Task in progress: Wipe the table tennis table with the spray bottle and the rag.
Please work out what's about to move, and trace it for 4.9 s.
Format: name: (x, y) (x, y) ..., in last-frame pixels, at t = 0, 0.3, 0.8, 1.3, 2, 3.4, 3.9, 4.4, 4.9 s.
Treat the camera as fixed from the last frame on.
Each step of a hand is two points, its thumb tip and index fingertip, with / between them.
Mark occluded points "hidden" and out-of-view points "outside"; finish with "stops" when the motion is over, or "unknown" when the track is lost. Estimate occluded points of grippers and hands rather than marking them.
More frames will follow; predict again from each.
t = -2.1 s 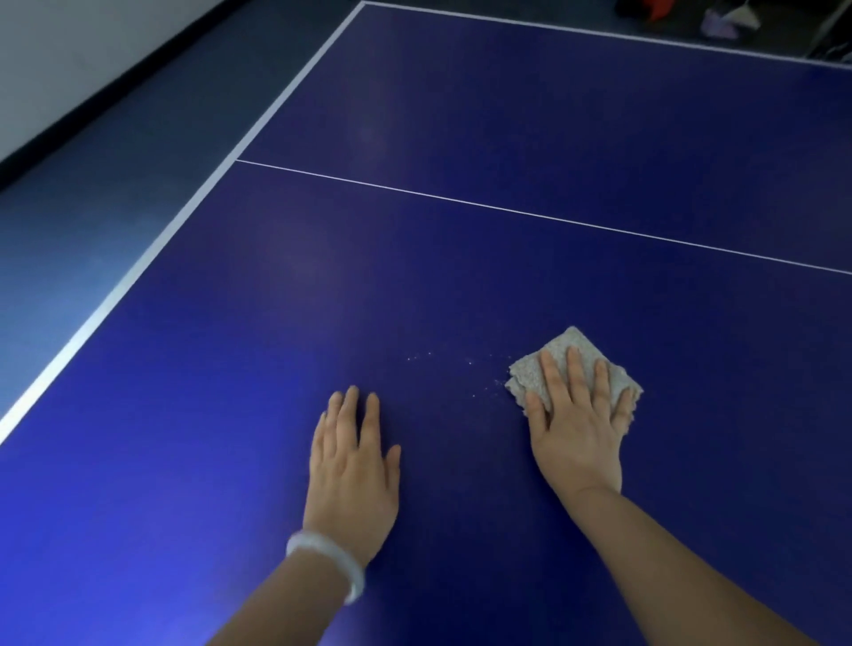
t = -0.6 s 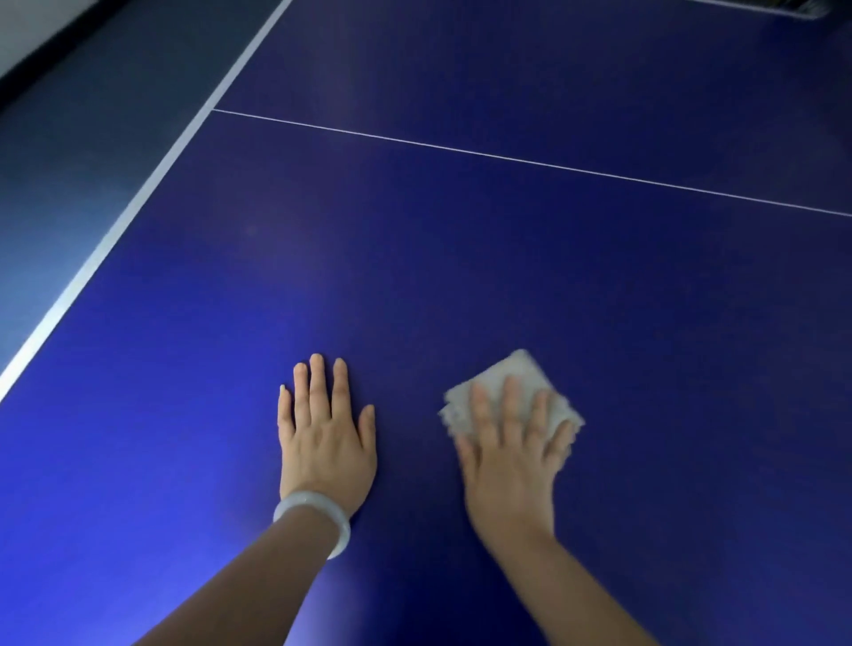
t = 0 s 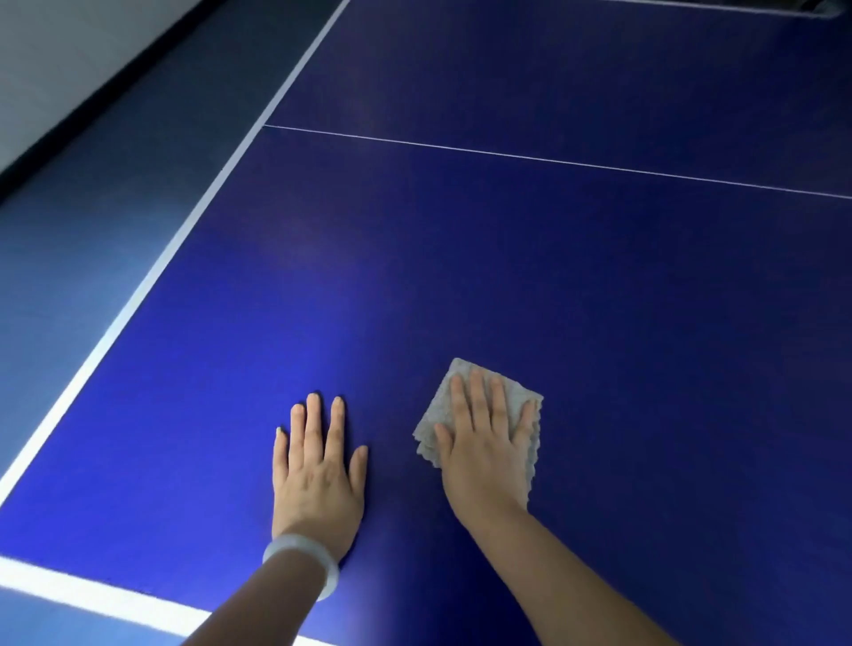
grey cleaning rag: (479, 420) (557, 443) (550, 405) (530, 479) (455, 557) (270, 357) (306, 551) (439, 608) outside
left hand: (357, 448)/(331, 399) (355, 446)/(331, 403) (355, 446)/(331, 403) (345, 450)/(330, 407) (207, 459)/(188, 418) (181, 456)/(169, 412) (188, 458)/(171, 418) (331, 559)/(323, 485) (386, 617)/(347, 492)
right hand: (443, 422)/(463, 373) (527, 451)/(535, 402) (522, 400)/(542, 362) (493, 486)/(512, 433) (414, 543)/(462, 499) (225, 375)/(246, 330) (251, 573)/(292, 513) (387, 601)/(429, 556) (510, 632)/(548, 587)

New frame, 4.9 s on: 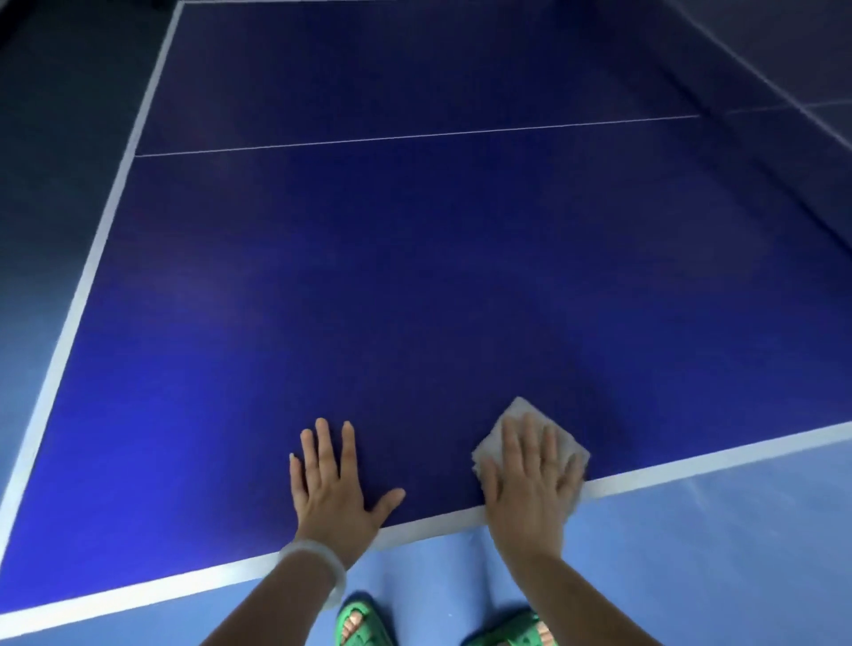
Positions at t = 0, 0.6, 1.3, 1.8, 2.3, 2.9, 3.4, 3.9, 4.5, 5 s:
grey cleaning rag: (531, 454) (640, 427) (654, 423) (693, 440) (737, 589) outside outside outside outside outside
left hand: (403, 483)/(340, 422) (571, 420)/(512, 366) (576, 430)/(516, 369) (579, 431)/(516, 370) (575, 430)/(518, 373) outside/(846, 575) outside outside outside outside
right hand: (492, 461)/(508, 428) (604, 428)/(623, 397) (617, 432)/(624, 398) (655, 437)/(668, 409) (737, 565)/(730, 555) outside outside outside outside outside

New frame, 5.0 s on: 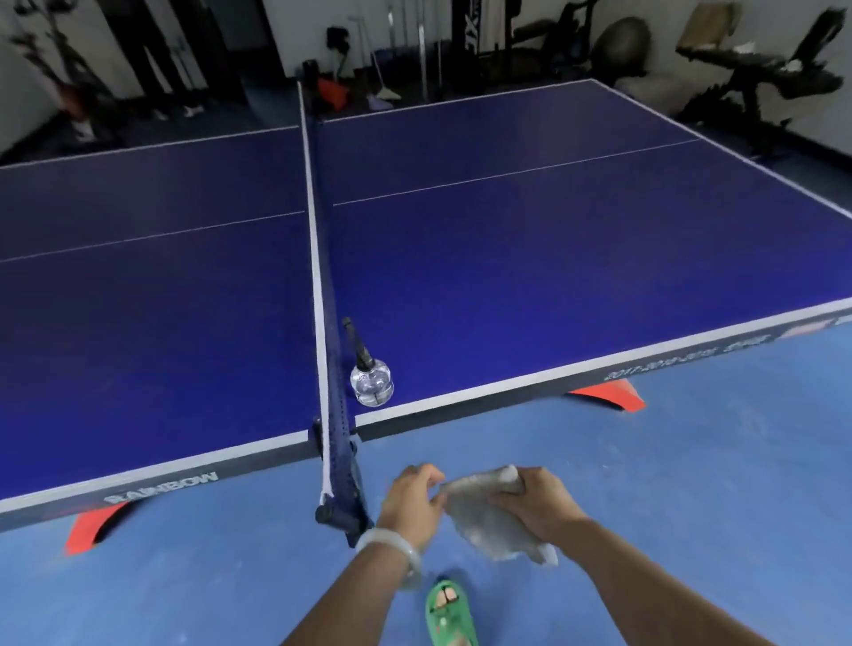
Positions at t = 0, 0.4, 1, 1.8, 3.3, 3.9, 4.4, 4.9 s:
grey cleaning rag: (495, 514) (481, 430) (477, 394) (653, 447) hidden hidden hidden hidden
clear spray bottle with black trigger: (369, 373) (369, 373) (388, 365) (575, 398) outside hidden hidden hidden
left hand: (442, 491)/(442, 483) (405, 406)/(371, 393) (408, 343)/(388, 345) (604, 391)/(589, 393) unknown
right hand: (496, 499)/(496, 496) (484, 416)/(489, 417) (474, 380)/(478, 379) (657, 433)/(659, 431) unknown

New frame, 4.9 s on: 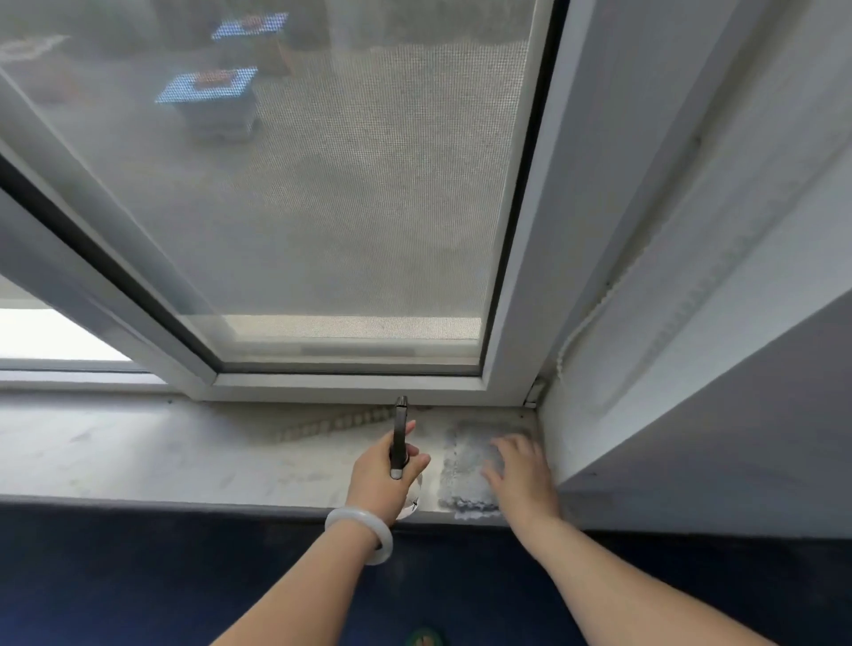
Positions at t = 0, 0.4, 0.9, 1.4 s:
clear spray bottle with black trigger: (402, 472) (409, 463) (420, 460) (417, 462)
left hand: (424, 457)/(418, 426) (431, 451)/(423, 414) (445, 451)/(436, 422) (432, 483)/(412, 443)
right hand: (485, 461)/(493, 432) (495, 476)/(499, 430) (487, 472)/(497, 432) (482, 483)/(491, 444)

